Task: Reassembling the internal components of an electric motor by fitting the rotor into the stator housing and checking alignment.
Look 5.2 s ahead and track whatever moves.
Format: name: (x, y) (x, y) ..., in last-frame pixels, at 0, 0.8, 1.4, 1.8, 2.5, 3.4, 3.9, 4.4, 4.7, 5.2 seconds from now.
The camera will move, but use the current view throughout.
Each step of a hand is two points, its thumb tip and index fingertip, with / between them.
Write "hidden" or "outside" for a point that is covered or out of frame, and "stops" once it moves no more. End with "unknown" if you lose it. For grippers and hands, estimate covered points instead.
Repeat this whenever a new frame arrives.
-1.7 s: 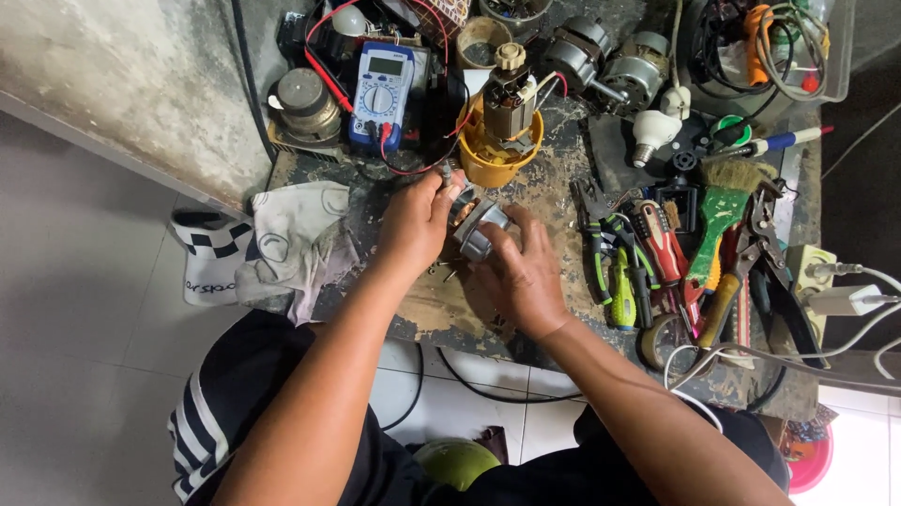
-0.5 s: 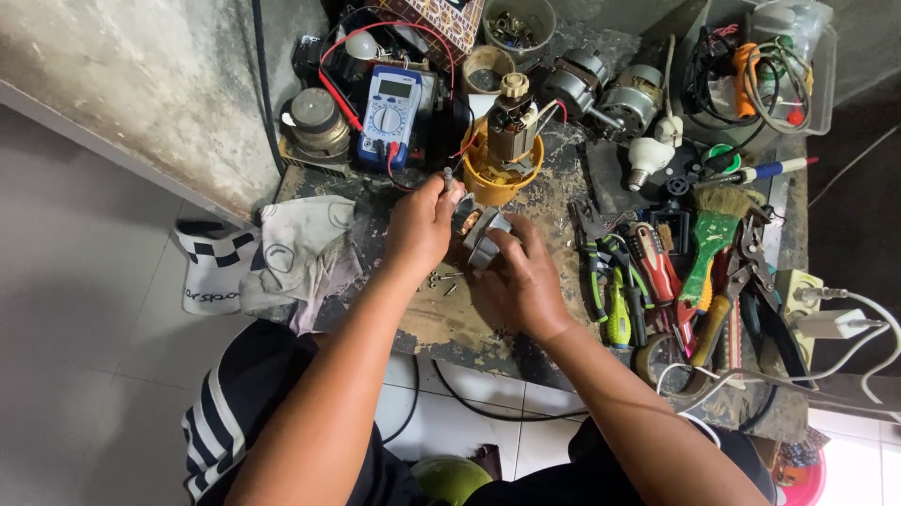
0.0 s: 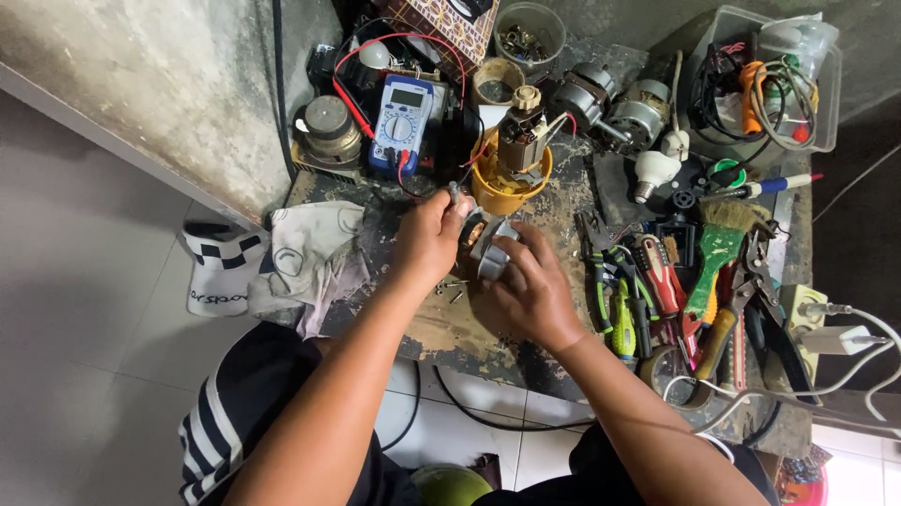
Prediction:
silver electric fan motor: (487, 245) (518, 258) (529, 278) (534, 282) (531, 283) (533, 290) (529, 291) (529, 285) (527, 282) (515, 281)
left hand: (463, 204)/(470, 205) (480, 218)/(497, 221) (496, 236)/(506, 246) (513, 269)/(488, 232) (518, 281)/(509, 272) (523, 281)/(519, 284) (530, 295)/(530, 278) (535, 329)/(526, 256) (535, 333)/(498, 238) (525, 339)/(485, 220)
right hand: (490, 283)/(495, 240) (533, 291)/(526, 238) (540, 304)/(545, 247) (543, 277)/(548, 239) (549, 272)/(556, 235) (541, 276)/(548, 240) (537, 277)/(541, 240) (535, 284)/(543, 241) (539, 291)/(547, 240) (538, 308)/(540, 246)

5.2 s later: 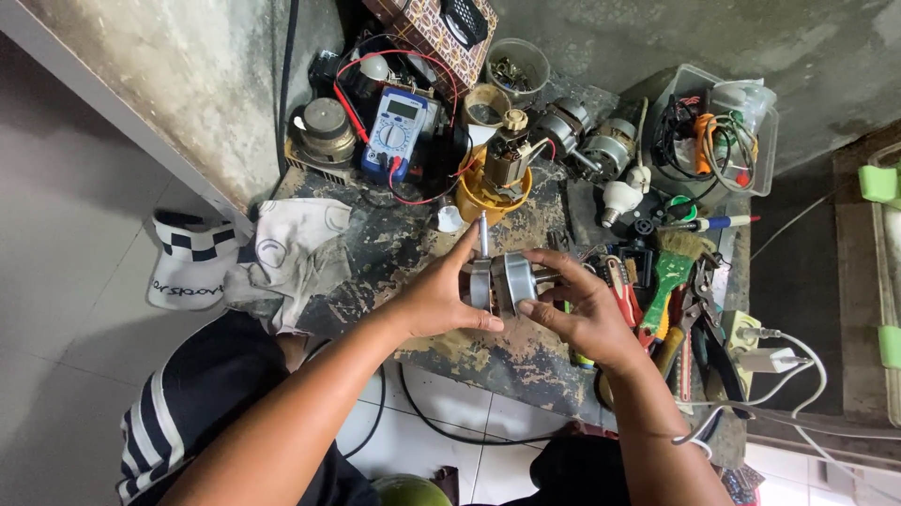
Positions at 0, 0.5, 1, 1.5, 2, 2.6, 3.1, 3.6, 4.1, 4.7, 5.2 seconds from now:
silver electric fan motor: (500, 284) (499, 278) (497, 278) (504, 283) (505, 282) (506, 281) (503, 290) (503, 286) (501, 289) (501, 305) (506, 298)
left hand: (506, 338)/(475, 227) (507, 327)/(471, 214) (506, 330)/(469, 214) (505, 320)/(468, 216) (493, 314)/(461, 219) (498, 311)/(460, 219) (499, 308)/(466, 230) (508, 310)/(470, 221) (507, 312)/(471, 223) (485, 266)/(479, 290) (469, 237)/(497, 300)
right hand: (519, 311)/(525, 253) (513, 307)/(525, 252) (505, 310)/(520, 252) (514, 309)/(527, 255) (518, 307)/(528, 252) (512, 305)/(527, 254) (510, 317)/(521, 262) (515, 307)/(524, 257) (513, 303)/(519, 258) (520, 320)/(514, 260) (526, 323)/(523, 277)

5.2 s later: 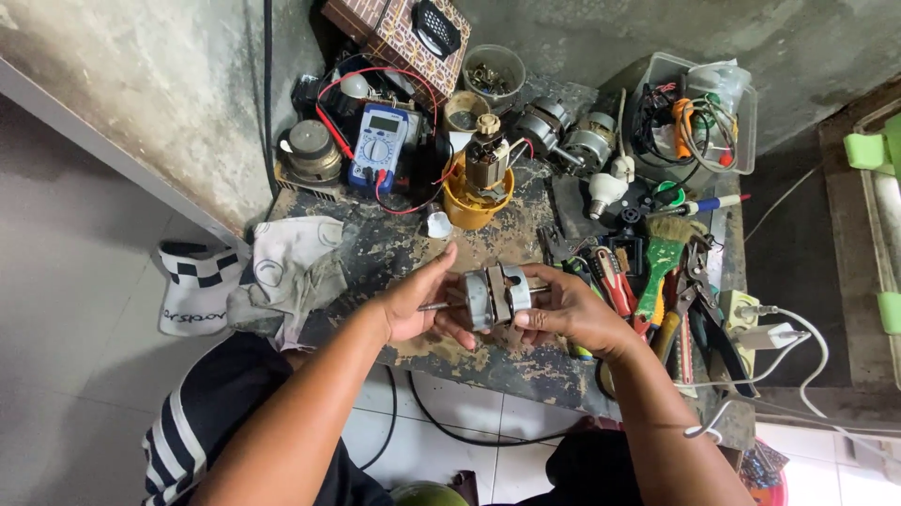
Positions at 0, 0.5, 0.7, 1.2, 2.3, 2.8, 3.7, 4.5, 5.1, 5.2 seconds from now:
silver electric fan motor: (496, 297) (506, 284) (506, 281) (498, 275) stops
left hand: (452, 241)/(487, 300) (440, 245)/(495, 283) (487, 272)/(484, 286) (501, 256)/(483, 256) (484, 269)/(482, 265) (483, 269)/(481, 266) (487, 249)/(490, 271) (489, 256)/(487, 277) (488, 253)/(484, 271) (491, 253)/(485, 270)
right hand: (517, 320)/(512, 276) (524, 303)/(518, 277) (520, 298)/(518, 280) (502, 294)/(520, 260) (499, 292)/(518, 258) (498, 288)/(513, 259) (496, 303)/(525, 244) (500, 302)/(518, 249) (492, 310)/(511, 247) (492, 309)/(513, 247)

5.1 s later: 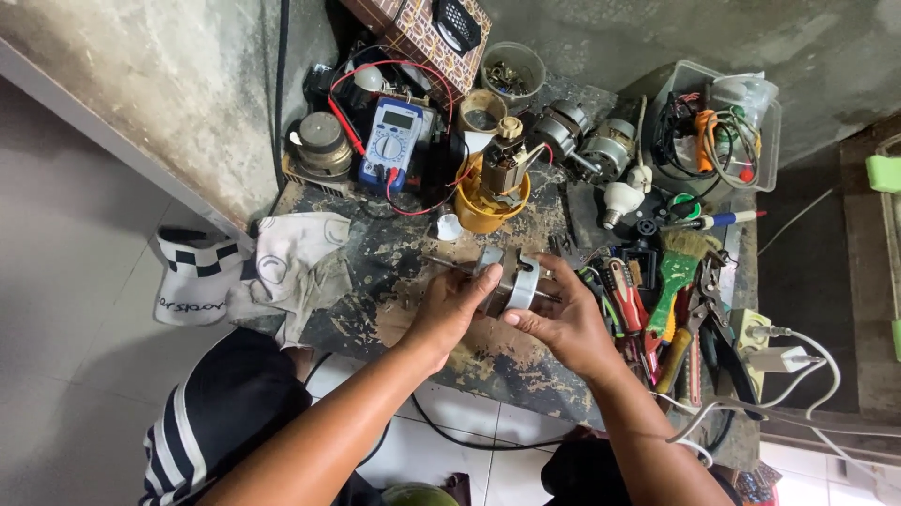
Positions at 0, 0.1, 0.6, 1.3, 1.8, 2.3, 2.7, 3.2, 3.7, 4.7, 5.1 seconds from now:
silver electric fan motor: (508, 281) (509, 281) (506, 282) (506, 284) (500, 283) (498, 287) (500, 293) (507, 301) (512, 301) (524, 301) (529, 300)
left hand: (503, 264)/(495, 279) (507, 263)/(497, 278) (504, 262)/(497, 282) (501, 262)/(496, 287) (506, 260)/(488, 287) (500, 269)/(480, 298) (503, 274)/(472, 298) (513, 281)/(483, 298) (503, 279)/(484, 294) (534, 301)/(527, 287) (539, 300)/(532, 289)
right hand: (502, 321)/(524, 256) (503, 319)/(526, 256) (501, 320)/(530, 257) (507, 314)/(529, 263) (492, 319)/(517, 262) (500, 312)/(518, 264) (494, 324)/(518, 265) (505, 321)/(521, 277) (503, 320)/(524, 273) (511, 321)/(534, 273) (513, 322)/(539, 273)

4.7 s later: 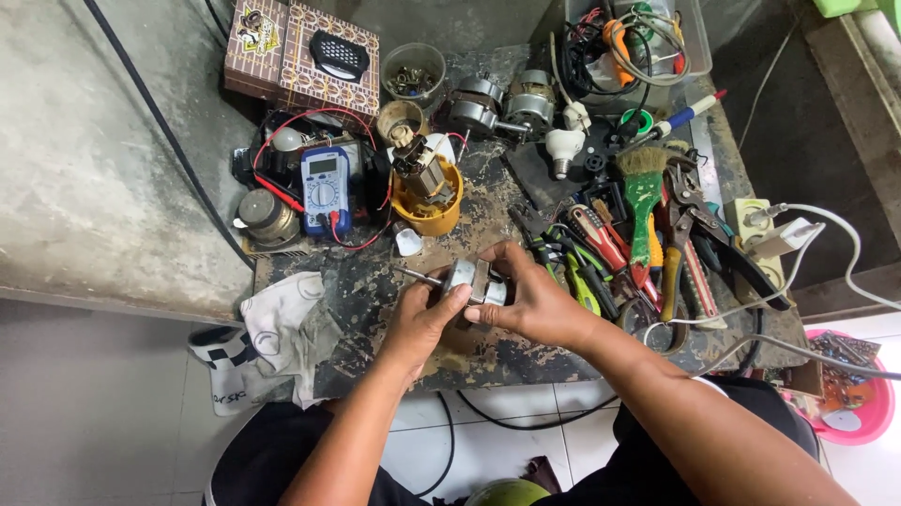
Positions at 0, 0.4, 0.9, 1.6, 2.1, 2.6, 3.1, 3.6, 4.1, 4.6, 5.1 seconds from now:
silver electric fan motor: (476, 288) (476, 286) (476, 284) (470, 286) (463, 282) (468, 283) (469, 284) (472, 282) (454, 282) (442, 280) (444, 271)
left hand: (478, 286)/(477, 272) (478, 285)/(478, 274) (469, 292)/(471, 284) (444, 279)/(459, 281) (437, 269)/(452, 277) (443, 273)/(462, 278) (438, 268)/(463, 271) (441, 267)/(461, 269) (406, 251)/(448, 275) (472, 288)/(447, 282) (427, 266)/(446, 272)
right hand: (468, 312)/(480, 257) (467, 313)/(482, 256) (465, 317)/(480, 257) (452, 317)/(477, 234) (459, 309)/(479, 247) (456, 309)/(478, 252) (452, 310)/(474, 252) (455, 309)/(484, 254) (455, 307)/(480, 245) (459, 314)/(472, 253) (473, 264)/(473, 244)

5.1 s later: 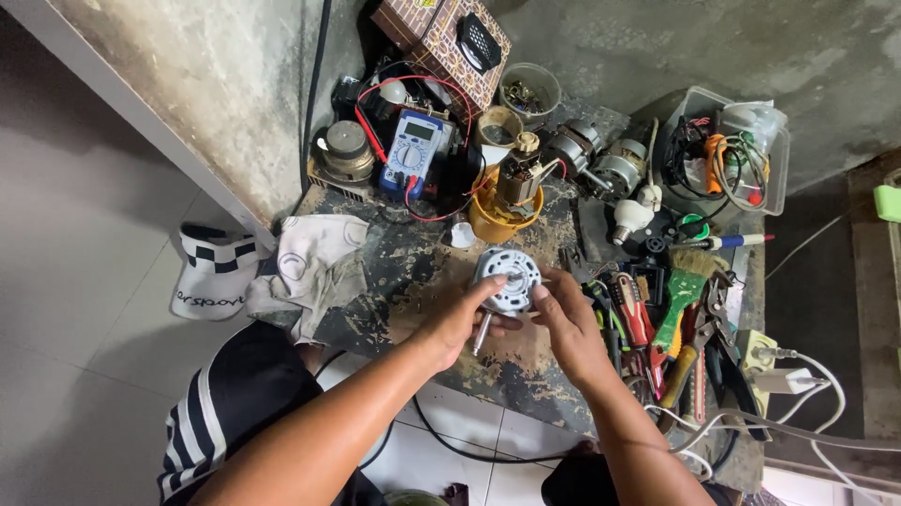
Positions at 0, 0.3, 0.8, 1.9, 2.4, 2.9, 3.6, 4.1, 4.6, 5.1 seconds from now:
silver electric fan motor: (507, 281) (514, 290) (517, 292) (493, 271) (495, 274) (512, 291) (541, 289) (532, 295) (511, 291) (500, 285)
left hand: (510, 271)/(503, 282) (518, 282)/(507, 294) (522, 271)/(502, 296) (510, 283)/(472, 254) (513, 289)/(473, 263) (525, 306)/(487, 272) (542, 316)/(525, 269) (533, 330)/(522, 271) (520, 272)/(493, 284) (501, 252)/(483, 280)
right hand: (539, 286)/(536, 269) (541, 279)/(523, 271) (543, 281)/(526, 270) (526, 300)/(533, 313) (534, 298)/(535, 317) (555, 299)/(551, 316) (569, 304)/(568, 278) (547, 321)/(562, 280) (622, 308)/(626, 297) (580, 349)/(603, 346)

